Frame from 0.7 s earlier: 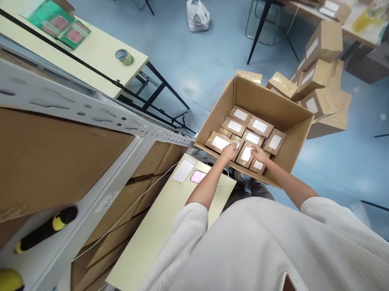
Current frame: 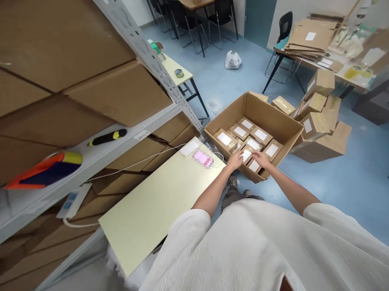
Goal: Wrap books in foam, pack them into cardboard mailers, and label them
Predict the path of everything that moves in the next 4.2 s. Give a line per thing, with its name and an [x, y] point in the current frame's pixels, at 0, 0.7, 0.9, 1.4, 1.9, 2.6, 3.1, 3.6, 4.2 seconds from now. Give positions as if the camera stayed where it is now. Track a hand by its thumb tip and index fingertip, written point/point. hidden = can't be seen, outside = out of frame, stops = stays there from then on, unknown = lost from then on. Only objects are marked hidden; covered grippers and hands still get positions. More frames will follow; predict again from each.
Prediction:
left hand: [241, 157]/[245, 152] [205, 188]/[207, 180] [182, 210]/[185, 200] outside outside outside outside outside outside
right hand: [251, 155]/[250, 153] [216, 176]/[213, 175] [195, 194]/[192, 193] [129, 280]/[128, 279] outside outside outside outside outside

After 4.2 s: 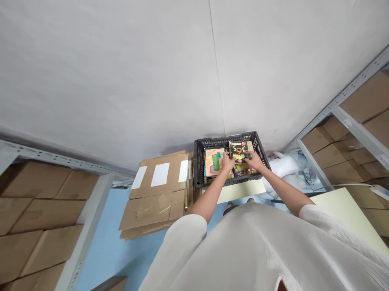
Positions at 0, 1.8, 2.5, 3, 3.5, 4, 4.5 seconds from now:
black book with colorful 365 cover: [239, 153] [337, 222] [338, 222] [339, 222] [340, 222] [341, 226] [340, 225]
left hand: [235, 159]/[231, 152] [331, 220]/[332, 219] [330, 219]/[336, 217] [337, 224]/[342, 222] [331, 216]/[331, 210] [332, 225]/[336, 222] [330, 225]/[336, 224]
right hand: [246, 159]/[245, 153] [346, 239]/[347, 233] [338, 236]/[339, 232] [347, 238]/[350, 236] [345, 234]/[354, 234] [346, 235]/[350, 233] [350, 234]/[347, 235]

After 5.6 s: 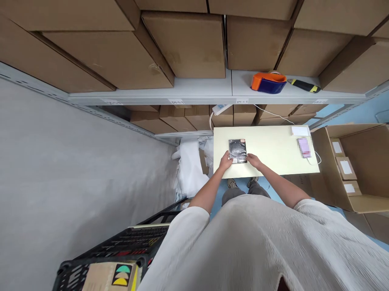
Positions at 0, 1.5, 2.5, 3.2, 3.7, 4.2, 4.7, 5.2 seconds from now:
black book with colorful 365 cover: [238, 150] [230, 150] [225, 146] [222, 139] stops
orange and blue tape dispenser: [269, 82] [269, 82] [269, 82] [269, 82] [269, 82] [268, 84] [285, 134] [295, 151]
right hand: [244, 158]/[244, 154] [236, 161]/[234, 158] [236, 167]/[232, 157] [231, 159]/[228, 149] [251, 130]/[250, 120] [272, 94]/[271, 84] [283, 144]/[283, 142] [291, 158]/[291, 156]

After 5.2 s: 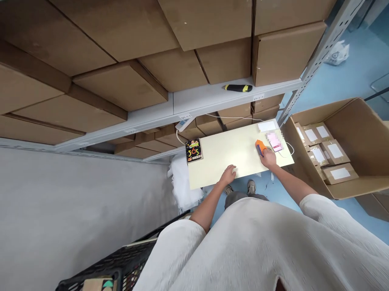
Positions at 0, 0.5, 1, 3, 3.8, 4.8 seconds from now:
white foam sheet: hidden hidden hidden [184, 177] [180, 179] [170, 190]
left hand: [234, 172]/[237, 167] [230, 175]/[233, 170] [208, 188]/[209, 181] [193, 199]/[190, 200] [187, 196]/[185, 199] [176, 196]/[172, 195]
right hand: [262, 155]/[262, 153] [260, 155]/[263, 152] [221, 163]/[222, 160] [194, 198]/[191, 194] [188, 196]/[189, 196] [171, 190]/[173, 190]

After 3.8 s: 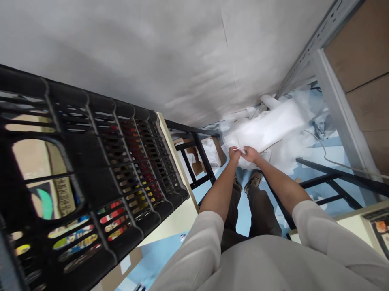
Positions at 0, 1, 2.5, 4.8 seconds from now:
black book with colorful 365 cover: [380, 230] [380, 230] [380, 230] outside
white foam sheet: [264, 131] [258, 139] [326, 255] [314, 233]
left hand: [242, 150]/[237, 147] [252, 157]/[251, 145] [319, 275]/[328, 252] [318, 228]/[348, 218]
right hand: [242, 153]/[242, 152] [263, 148]/[262, 151] outside [377, 231]/[371, 232]

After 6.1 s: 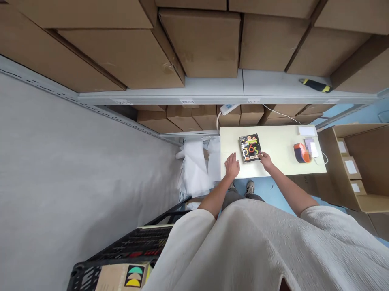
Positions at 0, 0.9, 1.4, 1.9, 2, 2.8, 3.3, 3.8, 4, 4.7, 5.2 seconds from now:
black book with colorful 365 cover: hidden [253, 163] [250, 163] [251, 163] [251, 163] [250, 162] [250, 163] [257, 160] [267, 158] [253, 158] [252, 159]
white foam sheet: [241, 162] [249, 165] [248, 164] [254, 163] [254, 162] [249, 159] [249, 161] [255, 159] [266, 156] [251, 157] [250, 159]
left hand: [237, 161]/[235, 153] [242, 169]/[241, 163] [243, 170]/[241, 165] [247, 174]/[249, 166] [246, 174]/[248, 166] [247, 173]/[251, 162] [247, 173]/[249, 165] [256, 169]/[257, 163] [269, 165]/[268, 162] [249, 161]/[248, 159] [244, 163]/[240, 159]

